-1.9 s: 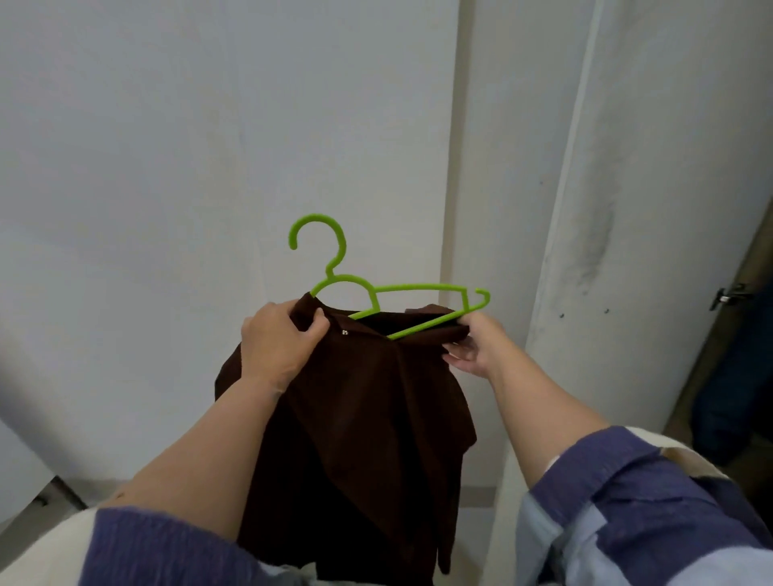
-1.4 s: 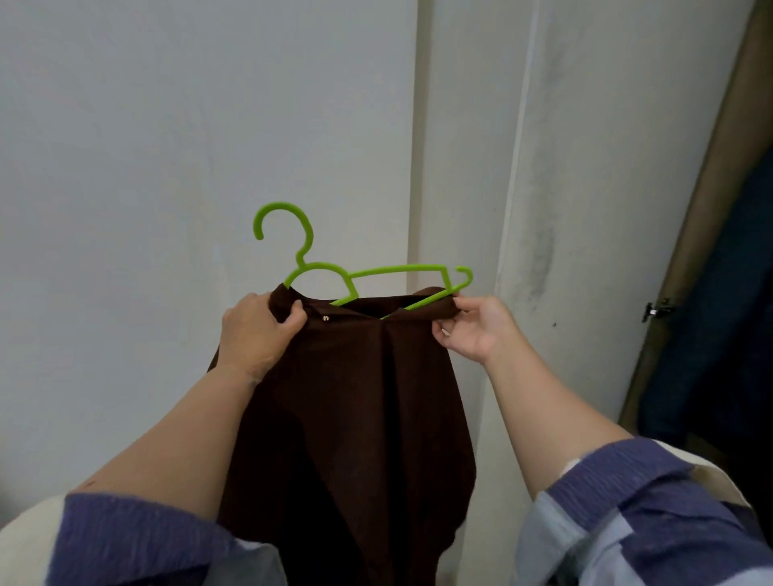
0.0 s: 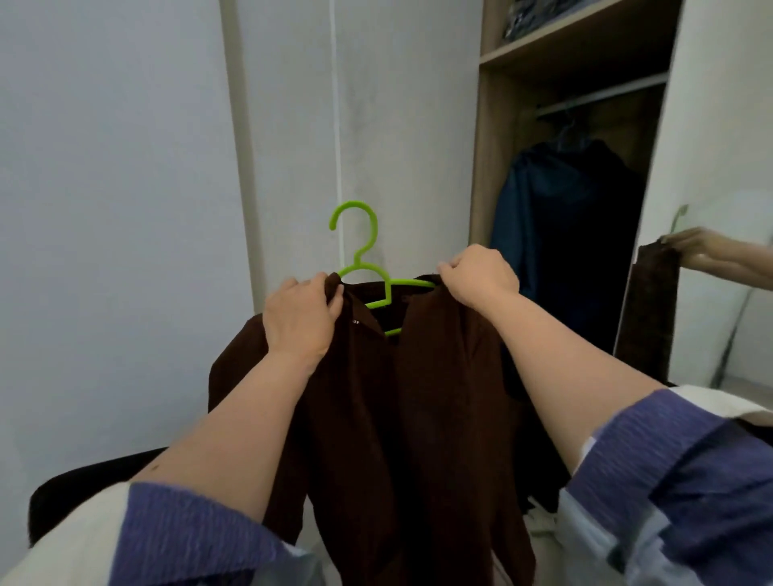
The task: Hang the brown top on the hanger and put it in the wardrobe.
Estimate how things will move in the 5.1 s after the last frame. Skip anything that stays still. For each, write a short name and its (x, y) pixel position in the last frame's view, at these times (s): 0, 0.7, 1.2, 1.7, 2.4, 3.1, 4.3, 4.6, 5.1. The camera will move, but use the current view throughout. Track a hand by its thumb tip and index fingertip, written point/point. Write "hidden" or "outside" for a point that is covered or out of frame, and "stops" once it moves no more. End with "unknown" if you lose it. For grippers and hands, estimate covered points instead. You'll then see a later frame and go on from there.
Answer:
brown top: (393, 441) (502, 475) (583, 473) (656, 423) (606, 335) (595, 251) (583, 254) (589, 245) (589, 245)
green plastic hanger: (359, 263) (512, 243) (600, 233) (643, 213) (616, 179) (610, 134) (615, 104) (618, 117) (618, 117)
left hand: (338, 282)/(321, 295) (458, 268)/(429, 274) (531, 271)/(498, 281) (571, 240)/(543, 253) (563, 210)/(546, 221) (548, 166)/(539, 152) (545, 161)/(539, 139) (525, 200)/(513, 175) (447, 266)/(442, 252)
right hand: (449, 264)/(455, 277) (537, 261)/(546, 280) (631, 247)/(624, 237) (675, 227)/(674, 217) (629, 187)/(637, 181) (610, 131)/(614, 135) (592, 139)/(602, 125) (550, 193)/(553, 173) (483, 256)/(480, 236)

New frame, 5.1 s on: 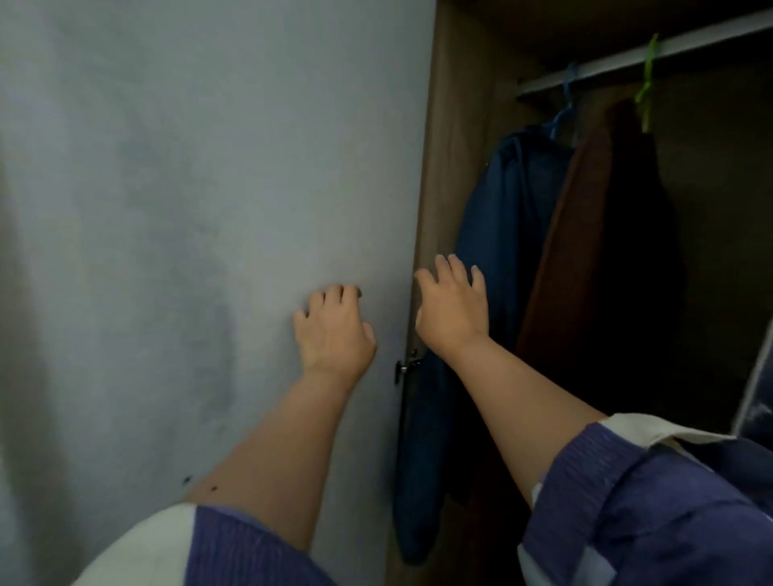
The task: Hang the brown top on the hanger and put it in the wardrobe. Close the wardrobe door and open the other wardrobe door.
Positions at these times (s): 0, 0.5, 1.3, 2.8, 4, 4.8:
white wardrobe door: (260, 326) (260, 326) (371, 525) (573, 378) (576, 566) (576, 566)
left hand: (360, 319)/(354, 292) (132, 367)/(56, 337) (279, 495)/(255, 444) (643, 581)/(676, 436) unknown
right hand: (424, 304)/(422, 269) (113, 287)/(85, 217) (271, 367)/(262, 309) (727, 551)/outside unknown

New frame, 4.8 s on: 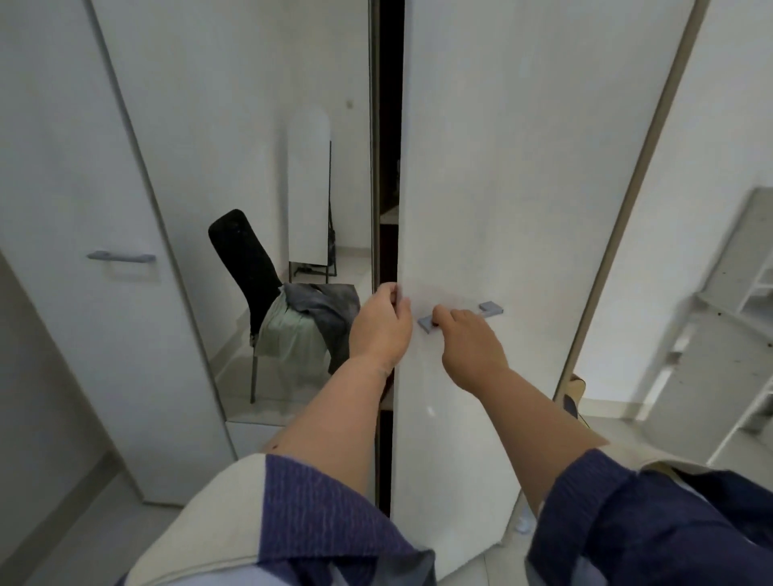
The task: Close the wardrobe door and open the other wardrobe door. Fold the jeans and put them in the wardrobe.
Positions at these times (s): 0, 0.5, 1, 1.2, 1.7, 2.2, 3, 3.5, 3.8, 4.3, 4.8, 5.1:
white wardrobe door: (501, 272) (617, 329) outside outside outside (769, 341) hidden hidden hidden hidden hidden hidden
left hand: (405, 293)/(402, 287) (553, 381)/(541, 346) outside outside outside (433, 402)/(424, 333) outside unknown
right hand: (456, 338)/(437, 322) (546, 276)/(527, 249) outside outside outside (509, 362)/(495, 301) outside outside outside outside outside unknown

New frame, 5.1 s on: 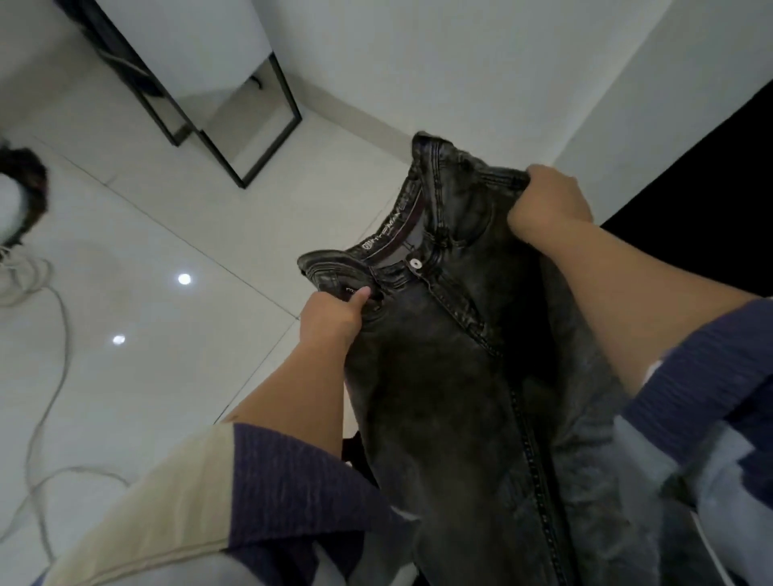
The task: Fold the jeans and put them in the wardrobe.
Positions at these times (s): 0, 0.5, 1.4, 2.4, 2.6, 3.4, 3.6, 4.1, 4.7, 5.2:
dark grey jeans: (483, 399) outside hidden hidden hidden hidden hidden hidden hidden hidden
left hand: (366, 286)/(344, 304) outside unknown

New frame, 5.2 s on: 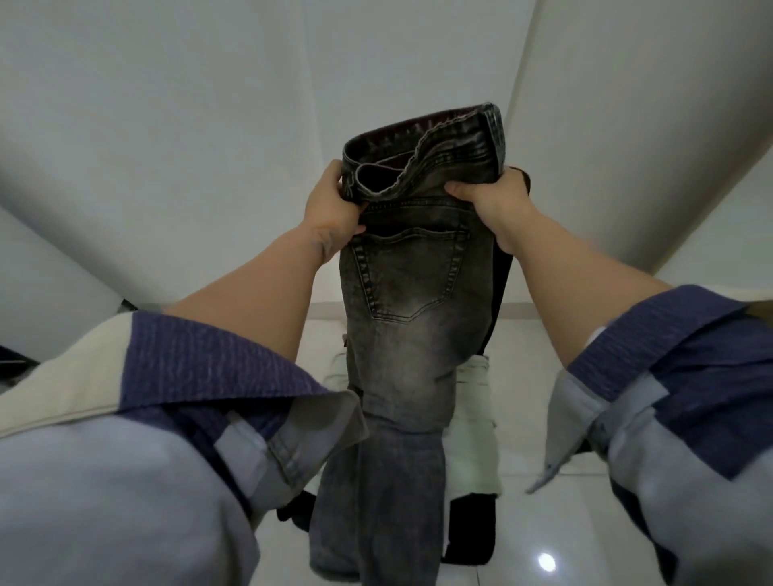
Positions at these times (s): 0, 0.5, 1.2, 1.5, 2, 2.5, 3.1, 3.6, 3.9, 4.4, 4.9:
dark grey jeans: (405, 350) (382, 476) (376, 501) (379, 503) (378, 494) (386, 494) (393, 494) (371, 488) (368, 493) (354, 509) (387, 348)
left hand: (360, 203)/(364, 175) (358, 407)/(355, 370) (308, 585)/(332, 576) (338, 526)/(329, 512) (351, 469)/(339, 466) (369, 470)/(354, 479) (359, 488)/(364, 493) (314, 463)/(320, 469) (346, 466)/(328, 469) (333, 460)/(318, 488) (350, 294)/(344, 306)
right hand: (443, 187)/(457, 174) (434, 405)/(446, 380) outside/(402, 576) (431, 564)/(401, 530) (422, 485)/(456, 484) (434, 486)/(451, 488) (447, 485)/(459, 476) (423, 484)/(434, 488) (401, 478)/(426, 486) (396, 472)/(423, 482) (437, 310)/(474, 314)

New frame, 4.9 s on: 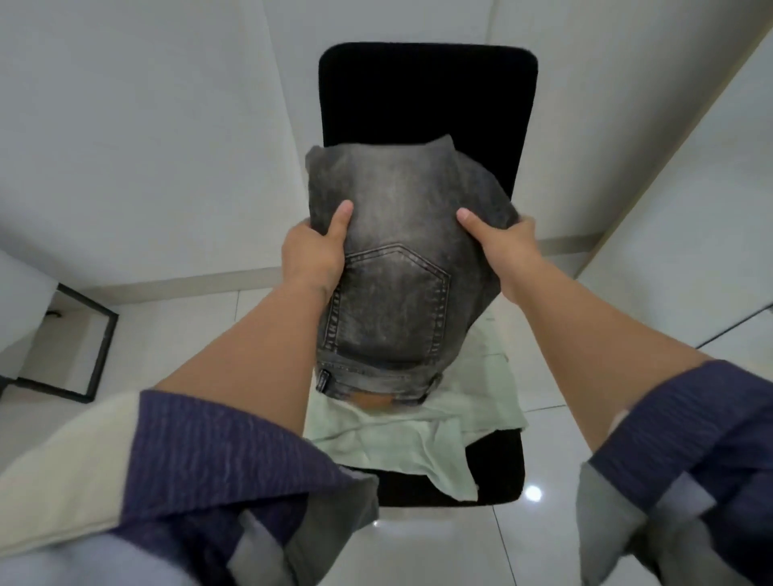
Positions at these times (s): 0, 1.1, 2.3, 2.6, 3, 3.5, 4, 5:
dark grey jeans: (399, 266) (399, 387) (403, 408) (456, 351) outside hidden hidden outside
left hand: (348, 196)/(338, 221) (379, 352)/(355, 322) (367, 389)/(340, 404) (401, 331)/(377, 329) outside/(486, 226) unknown
right hand: (458, 208)/(497, 215) (402, 345)/(407, 314) (417, 370)/(439, 369) (500, 320)/(519, 321) outside unknown

